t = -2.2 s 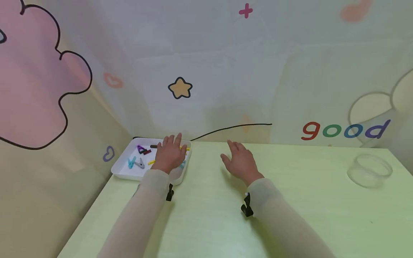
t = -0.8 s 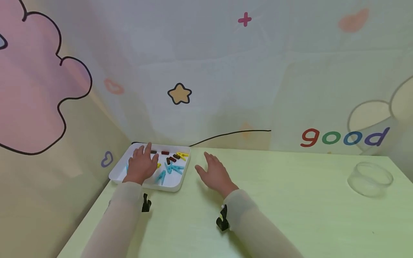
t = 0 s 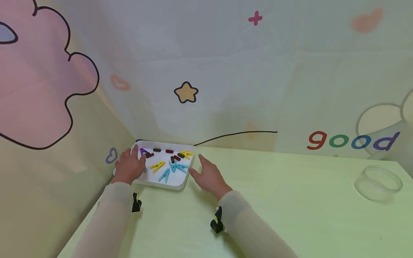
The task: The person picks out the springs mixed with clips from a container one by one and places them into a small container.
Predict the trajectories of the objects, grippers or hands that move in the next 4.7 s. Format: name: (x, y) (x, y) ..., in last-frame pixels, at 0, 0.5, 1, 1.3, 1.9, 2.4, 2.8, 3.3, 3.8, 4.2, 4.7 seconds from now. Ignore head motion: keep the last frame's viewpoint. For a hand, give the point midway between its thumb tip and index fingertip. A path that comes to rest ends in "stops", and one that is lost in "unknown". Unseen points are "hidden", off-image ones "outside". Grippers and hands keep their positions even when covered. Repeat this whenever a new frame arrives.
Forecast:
white rectangular tray of clips and springs: (155, 165) (155, 165) (159, 165) (158, 165) (158, 165) (162, 166) (165, 167) (170, 167) (175, 169) (181, 168) (185, 168)
left hand: (146, 149) (138, 152) (138, 155) (135, 158) (132, 160) (133, 161) (137, 163) (141, 164) (146, 164) (150, 164) (154, 163)
right hand: (197, 159) (196, 160) (192, 162) (190, 165) (190, 166) (194, 166) (198, 168) (203, 168) (208, 168) (213, 169) (218, 169)

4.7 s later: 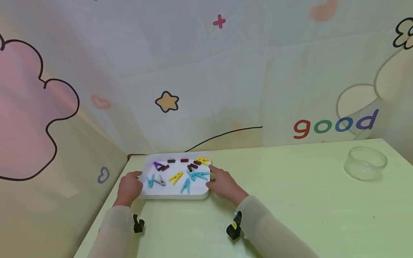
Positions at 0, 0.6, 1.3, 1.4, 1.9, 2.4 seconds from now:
white rectangular tray of clips and springs: (175, 176) (182, 175) (189, 175) (190, 175) (195, 176) (204, 178)
left hand: (146, 175) (153, 174) (159, 175) (160, 175) (165, 177) (172, 179)
right hand: (209, 171) (217, 170) (225, 172) (226, 172) (233, 174) (241, 176)

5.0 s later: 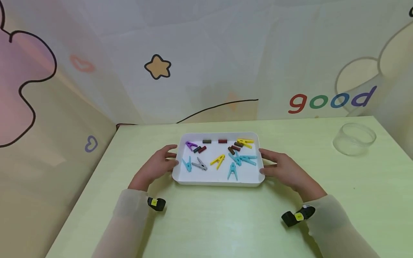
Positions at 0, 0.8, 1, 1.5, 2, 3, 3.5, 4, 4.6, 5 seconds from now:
left hand: (183, 151) (185, 143) stops
right hand: (257, 158) (259, 157) (259, 157) (259, 158) (267, 152) (299, 132) (318, 129) (351, 126) (365, 129) (364, 132)

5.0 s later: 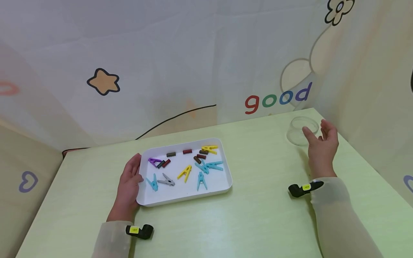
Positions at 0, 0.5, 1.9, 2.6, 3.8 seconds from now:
small clear round container: (303, 131) (303, 131) (302, 131) (291, 131) (273, 137)
right hand: (308, 123) (308, 123) (302, 125) (291, 126) (274, 130)

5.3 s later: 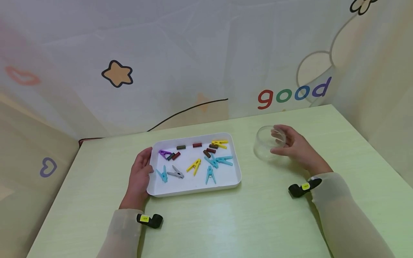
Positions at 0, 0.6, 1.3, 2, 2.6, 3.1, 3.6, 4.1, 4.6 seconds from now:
small clear round container: (270, 143) (265, 146) (261, 150) (259, 151) stops
right hand: (270, 136) (264, 140) (260, 143) (258, 146) (258, 147) (256, 146) (255, 146) stops

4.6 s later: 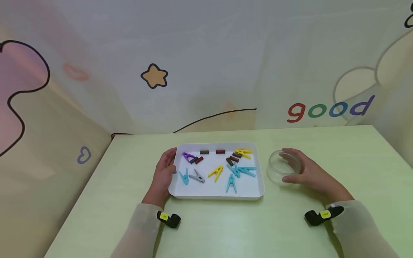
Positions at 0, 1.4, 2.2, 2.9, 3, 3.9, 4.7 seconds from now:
left hand: (180, 156) (181, 146) (190, 141) (197, 143) (197, 143) (203, 150) (205, 156)

